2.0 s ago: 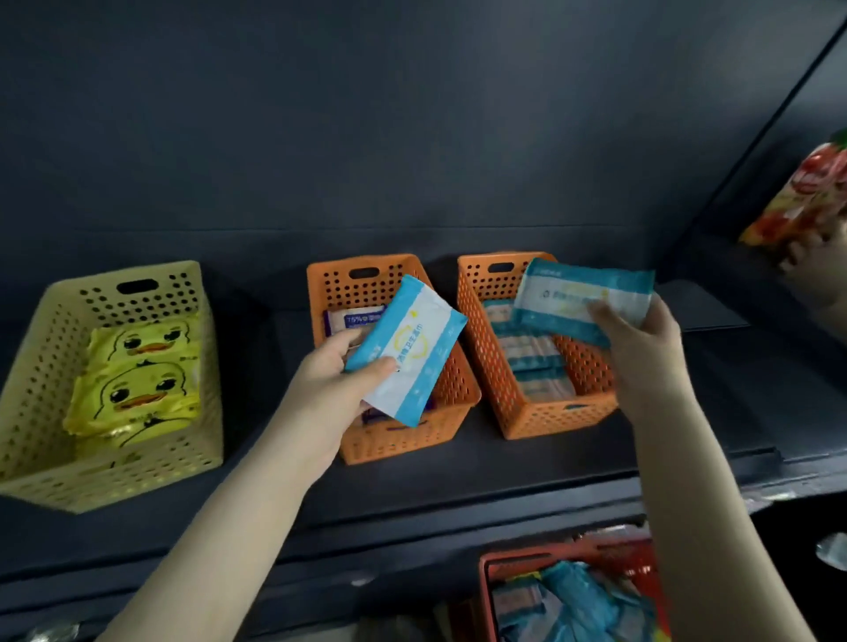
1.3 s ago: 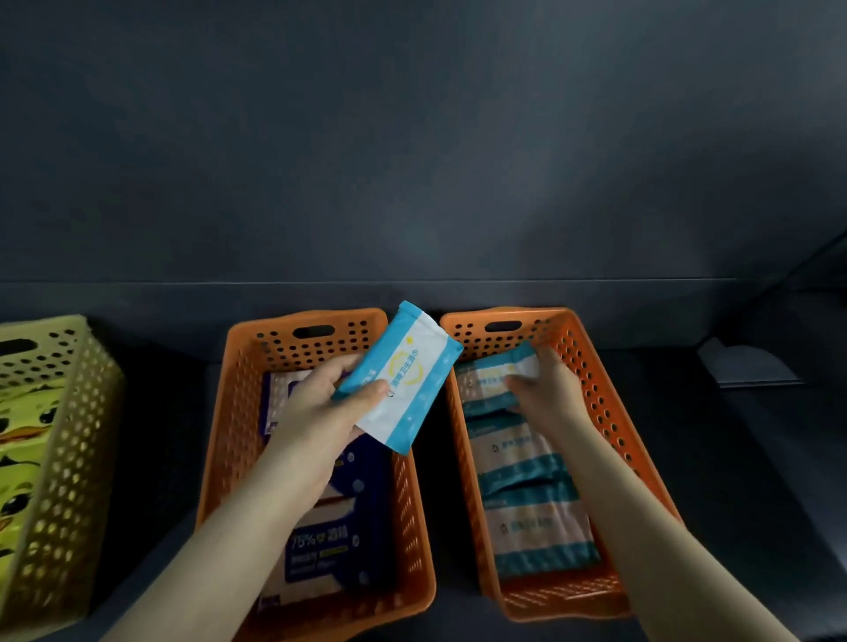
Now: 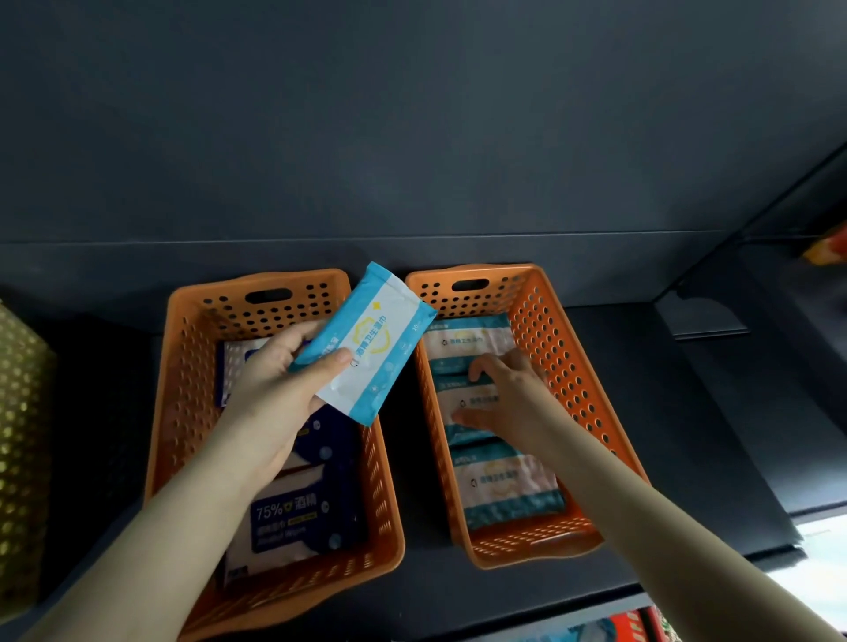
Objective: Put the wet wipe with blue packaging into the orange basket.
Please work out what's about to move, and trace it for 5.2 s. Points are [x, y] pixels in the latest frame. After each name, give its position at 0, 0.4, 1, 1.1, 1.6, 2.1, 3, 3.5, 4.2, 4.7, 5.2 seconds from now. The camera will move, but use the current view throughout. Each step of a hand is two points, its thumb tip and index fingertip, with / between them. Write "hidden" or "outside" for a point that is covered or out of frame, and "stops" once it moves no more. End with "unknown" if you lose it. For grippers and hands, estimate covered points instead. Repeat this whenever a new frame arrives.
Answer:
blue and white wet wipe pack: [368, 343] [469, 391] [506, 485] [504, 487] [515, 497] stops
blue and white wet wipe pack: hidden hidden hidden hidden hidden hidden outside [483, 621] [496, 633] [493, 641] outside
left hand: [347, 355]/[344, 323] [429, 369]/[447, 339] [457, 419]/[450, 353] [456, 418]/[450, 353] [445, 424]/[449, 359] outside outside [489, 632]/[464, 602] [494, 639]/[474, 622] [492, 641]/[468, 623] outside/[482, 637]
right hand: [456, 416]/[470, 376] [487, 361]/[472, 347] [515, 466]/[514, 439] [508, 469]/[506, 434] [520, 448]/[522, 403] outside outside outside outside outside outside

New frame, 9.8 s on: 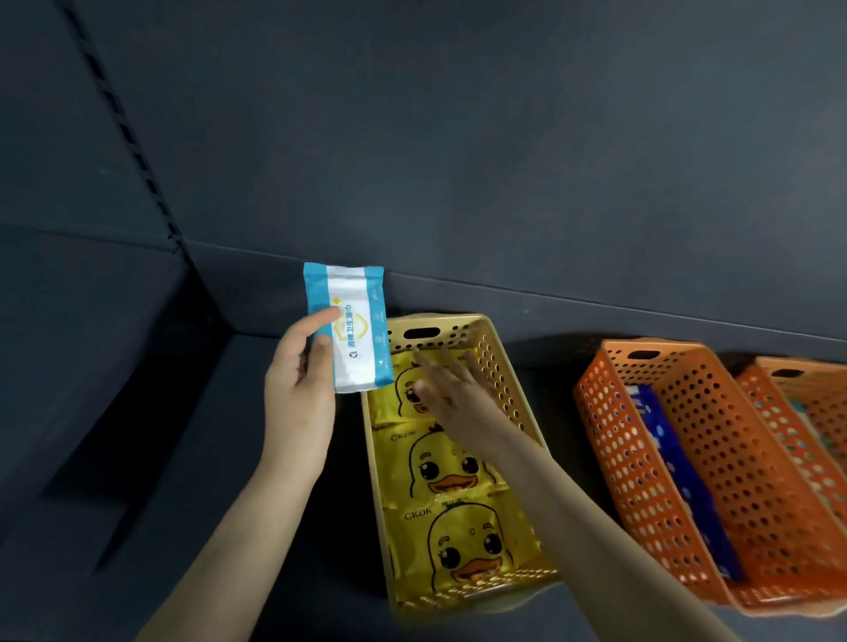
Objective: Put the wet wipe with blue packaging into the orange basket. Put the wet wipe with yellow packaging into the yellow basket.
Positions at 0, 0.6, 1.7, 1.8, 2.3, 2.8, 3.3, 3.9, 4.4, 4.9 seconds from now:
blue and white wet wipe pack: [348, 327] [718, 427] [776, 414] [779, 414] [774, 417] [791, 418] stops
left hand: [327, 337]/[340, 310] [707, 408]/[697, 379] outside/[801, 391] outside/[800, 391] [846, 461]/[800, 394] [842, 573]/[828, 500] outside outside outside outside
right hand: [416, 379]/[414, 345] [771, 418]/[731, 403] [800, 413]/[812, 405] [807, 415]/[828, 399] [777, 422]/[782, 399] outside outside outside outside outside

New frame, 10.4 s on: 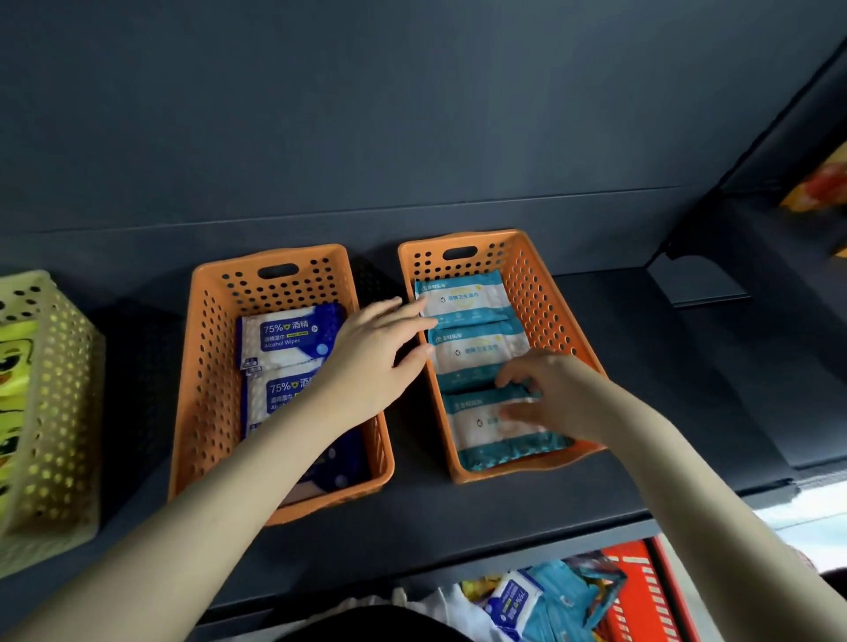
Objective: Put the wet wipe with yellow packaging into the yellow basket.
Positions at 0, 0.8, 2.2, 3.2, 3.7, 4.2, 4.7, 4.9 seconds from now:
yellow duck wet wipe pack: [480, 586] [480, 586] [501, 573] outside outside [272, 596] [294, 357] [297, 310]
blue and white wet wipe pack: hidden hidden [600, 582] outside outside [570, 638] [540, 329] [494, 284]
left hand: [430, 341]/[436, 308] outside [518, 583]/[489, 572] outside/[563, 637] outside outside/[170, 613] [213, 368]/[236, 348] [232, 314]/[248, 306]
right hand: [500, 411]/[493, 380] outside [595, 608]/[595, 588] outside outside outside/[566, 579] [526, 327]/[535, 326] [485, 279]/[497, 279]

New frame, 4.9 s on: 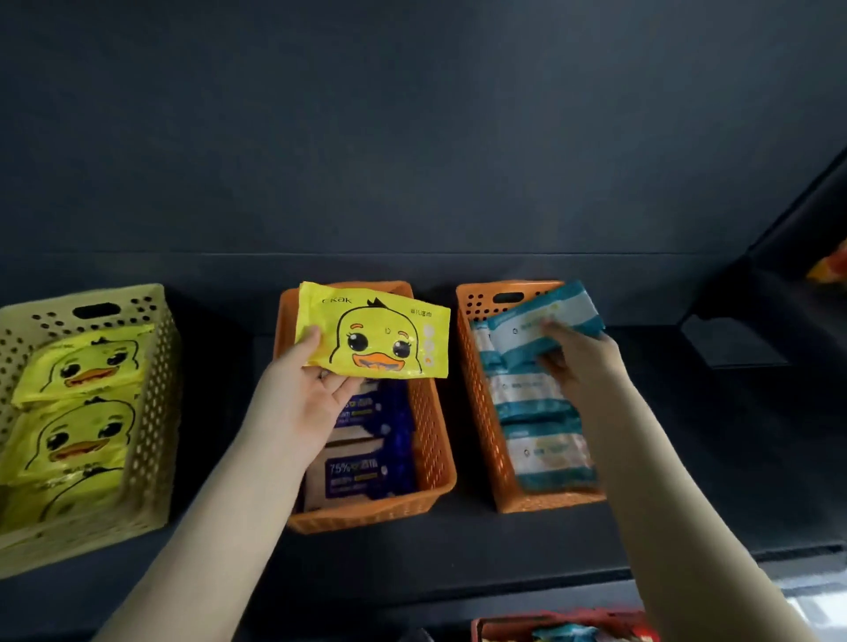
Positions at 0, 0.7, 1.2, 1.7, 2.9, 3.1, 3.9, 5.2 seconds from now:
yellow duck wet wipe pack: [373, 332] [387, 324] [385, 323] [234, 331] [79, 389] [66, 433] [52, 502] [58, 514]
blue and white wet wipe pack: [544, 324] [505, 335] [490, 334] stops
left hand: [328, 328]/[339, 323] [341, 320]/[355, 312] [319, 313]/[340, 307] [122, 290]/[160, 344] outside outside outside outside
right hand: [536, 319]/[547, 320] [511, 325]/[533, 307] [484, 283]/[480, 303] [324, 278]/[299, 320] [122, 326]/[122, 350] [116, 347]/[116, 350] [50, 445]/[56, 451] [68, 462]/[81, 453]

